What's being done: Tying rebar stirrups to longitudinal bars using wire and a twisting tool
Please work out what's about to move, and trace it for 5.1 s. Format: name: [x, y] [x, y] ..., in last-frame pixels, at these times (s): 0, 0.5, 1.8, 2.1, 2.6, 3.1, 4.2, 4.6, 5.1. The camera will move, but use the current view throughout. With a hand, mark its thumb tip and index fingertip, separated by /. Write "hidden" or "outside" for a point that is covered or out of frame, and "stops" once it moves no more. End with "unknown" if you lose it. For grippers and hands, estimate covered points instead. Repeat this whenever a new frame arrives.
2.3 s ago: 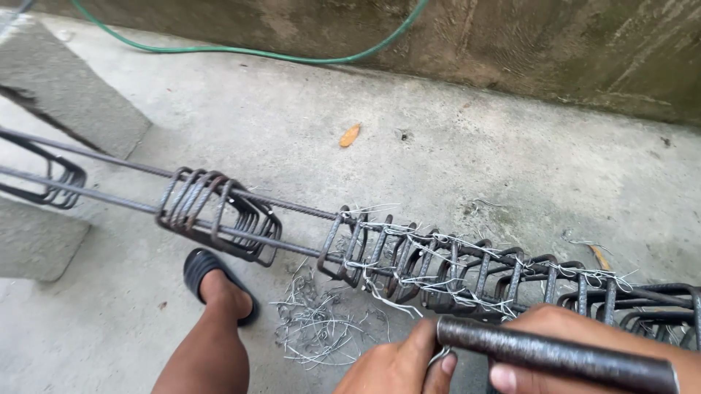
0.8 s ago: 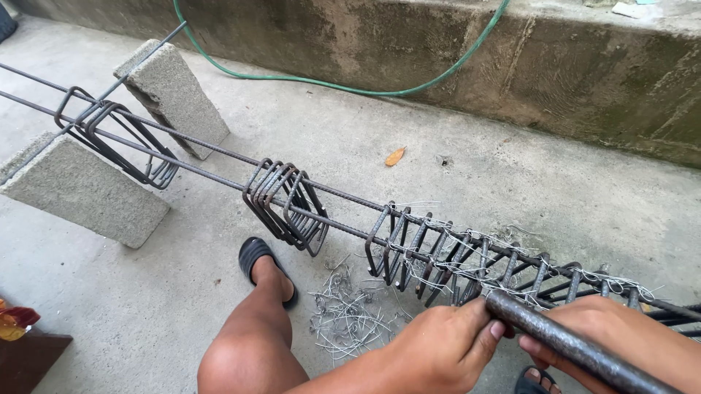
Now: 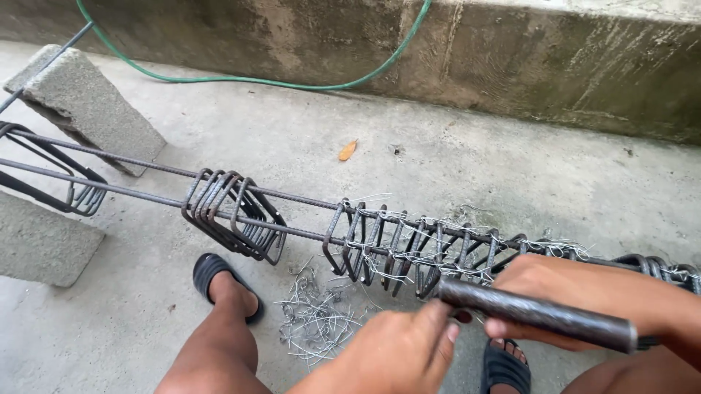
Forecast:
T-handled metal wire twisting tool: [535, 314] [541, 351] [543, 280] [555, 278] [504, 281] [473, 264] [344, 227] [336, 235] [333, 228]
left hand: [448, 328]/[448, 318] [475, 353]/[463, 327] [464, 308]/[460, 296] [472, 302]/[458, 292] [450, 289]/[443, 301] [326, 249]/[335, 263] [316, 254]/[331, 266] stops
right hand: [490, 338]/[535, 338] [544, 379]/[564, 358] [514, 306]/[540, 309] [507, 300]/[535, 308] [473, 294]/[503, 299] [487, 278]/[490, 262] [367, 237]/[371, 231] [356, 236]/[364, 235] [353, 237]/[361, 236]

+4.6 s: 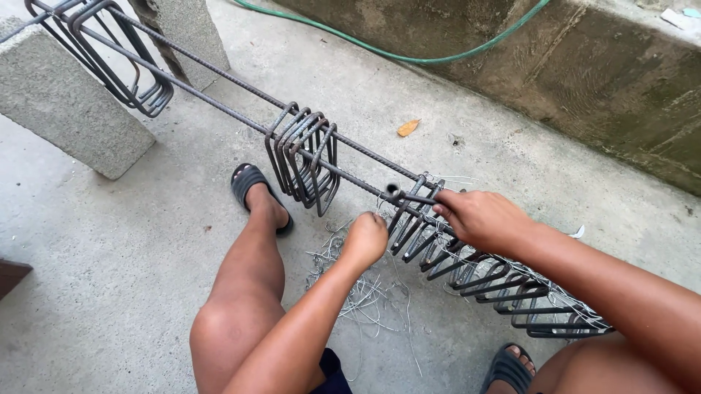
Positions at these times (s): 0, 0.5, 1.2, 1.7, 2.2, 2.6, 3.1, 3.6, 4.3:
T-handled metal wire twisting tool: [416, 198] [413, 191] [421, 188] [416, 196] [416, 197] [417, 202] [411, 205] [403, 211] [413, 198]
right hand: [439, 205]/[443, 207] [433, 205]/[438, 207] [443, 201]/[439, 198] [437, 206]/[441, 205] [440, 207]/[446, 205] [439, 207]/[443, 205] [435, 212]/[437, 209] [427, 215]/[424, 206] [435, 209]/[442, 205]

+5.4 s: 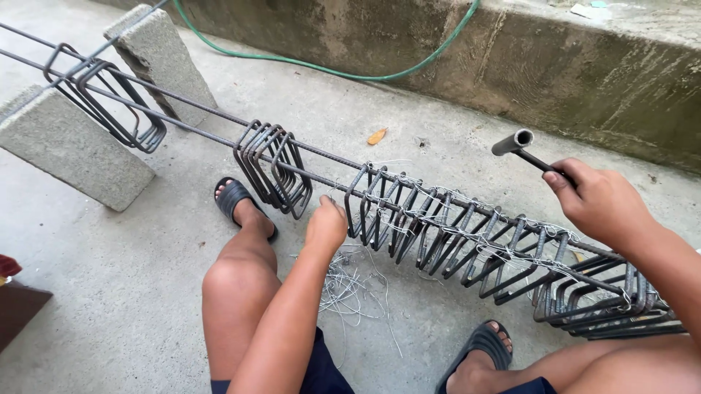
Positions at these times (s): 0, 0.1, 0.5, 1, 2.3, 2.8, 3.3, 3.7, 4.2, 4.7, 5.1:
T-handled metal wire twisting tool: [535, 161] [538, 163] [554, 161] [560, 164] [476, 162] [482, 176] [469, 176] [454, 182] [401, 190] [359, 196] [362, 197]
short looped piece of tie wire: [333, 197] [332, 196] hidden hidden hidden hidden [338, 194] [337, 196] [338, 208] [343, 213] [346, 217]
left hand: [336, 204]/[330, 208] [336, 206]/[329, 208] [339, 201]/[330, 202] [334, 203]/[329, 199] [341, 208]/[333, 201] [344, 214]/[337, 208] [336, 199]/[338, 204] [335, 203]/[336, 206] [335, 216]/[337, 221] [335, 218]/[343, 229] [339, 223]/[348, 232]
right hand: [554, 179]/[556, 179] [562, 182]/[564, 182] [578, 184]/[580, 184] [581, 184]/[576, 185] [496, 171]/[506, 184] [502, 181]/[511, 185] [488, 181]/[494, 182] [471, 191]/[477, 188] [420, 196]/[433, 195] [381, 201]/[378, 192] [380, 201]/[382, 196]

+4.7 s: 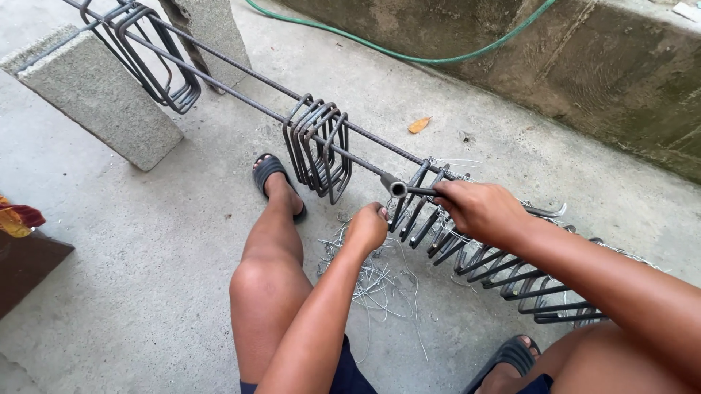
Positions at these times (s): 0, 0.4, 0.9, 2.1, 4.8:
T-handled metal wire twisting tool: [418, 192] [420, 192] [419, 196] [405, 227] [540, 256]
left hand: [381, 210]/[387, 222] [383, 215]/[390, 226] [381, 218]/[390, 229] [383, 223]/[391, 228] [540, 327]/[535, 298]
right hand: [443, 200]/[440, 190] [440, 199]/[442, 194] [446, 201]/[442, 193] [445, 223]/[432, 216] [549, 278]/[539, 293]

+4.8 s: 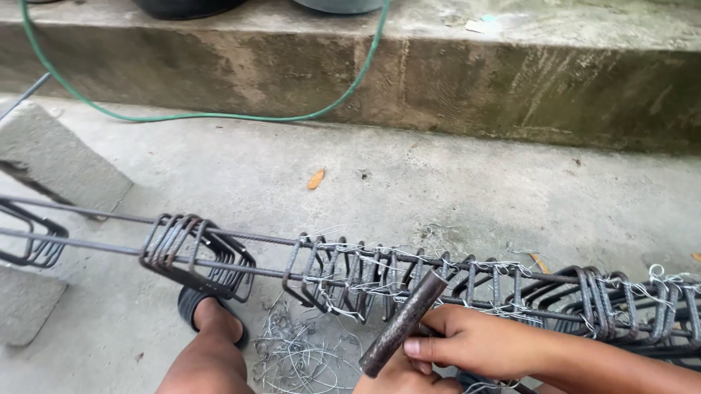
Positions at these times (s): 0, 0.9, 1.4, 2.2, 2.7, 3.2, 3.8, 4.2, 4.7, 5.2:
T-handled metal wire twisting tool: [403, 323] [386, 326] [384, 327] [383, 327] [384, 317] [386, 297] [399, 258] [409, 261] [421, 279] [401, 285]
left hand: [444, 380]/[435, 345] [437, 384]/[427, 386] [423, 378]/[423, 378] [422, 377]/[428, 376] [438, 378]/[421, 372] [429, 353]/[409, 352] [407, 331]/[397, 340] [415, 324]/[428, 340] [463, 370]/[449, 368] [440, 355]/[446, 355]
right hand: [413, 348]/[414, 362] [396, 350]/[406, 364] [395, 350]/[399, 360] [393, 349]/[404, 360] [394, 340]/[395, 348] [392, 319]/[395, 333] [393, 283]/[387, 280] [407, 285]/[394, 282] [427, 303]/[421, 313] [408, 306]/[399, 310]

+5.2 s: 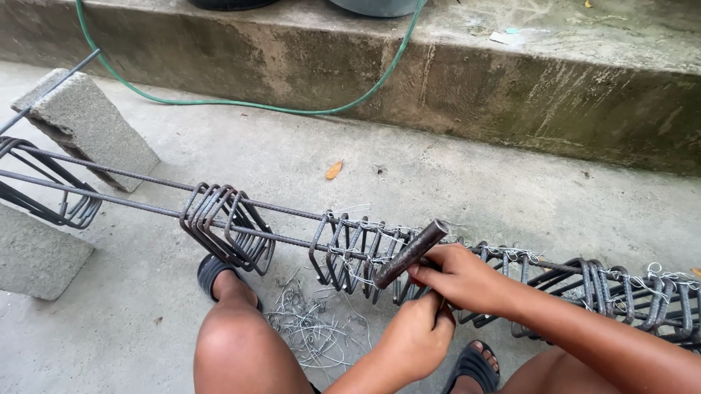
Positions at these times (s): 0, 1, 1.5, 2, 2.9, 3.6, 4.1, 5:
T-handled metal wire twisting tool: [412, 254] [434, 261] [475, 252] [455, 275] [438, 260] [479, 152] [452, 178] [457, 209]
short looped piece of tie wire: hidden hidden hidden hidden hidden [374, 201] [384, 195] [399, 211]
left hand: [443, 317]/[449, 319] [444, 303]/[441, 314] [445, 314]/[453, 332] [436, 315]/[438, 324] [421, 295]/[426, 297] [372, 202]/[374, 197] [398, 217]/[395, 212] [408, 234]/[411, 230]
right hand: [417, 272]/[408, 278] [440, 278]/[433, 281] [460, 269]/[461, 273] [466, 282]/[468, 281] [447, 271]/[454, 276] [463, 170]/[477, 189] [434, 196]/[422, 194] [435, 243]/[432, 239]

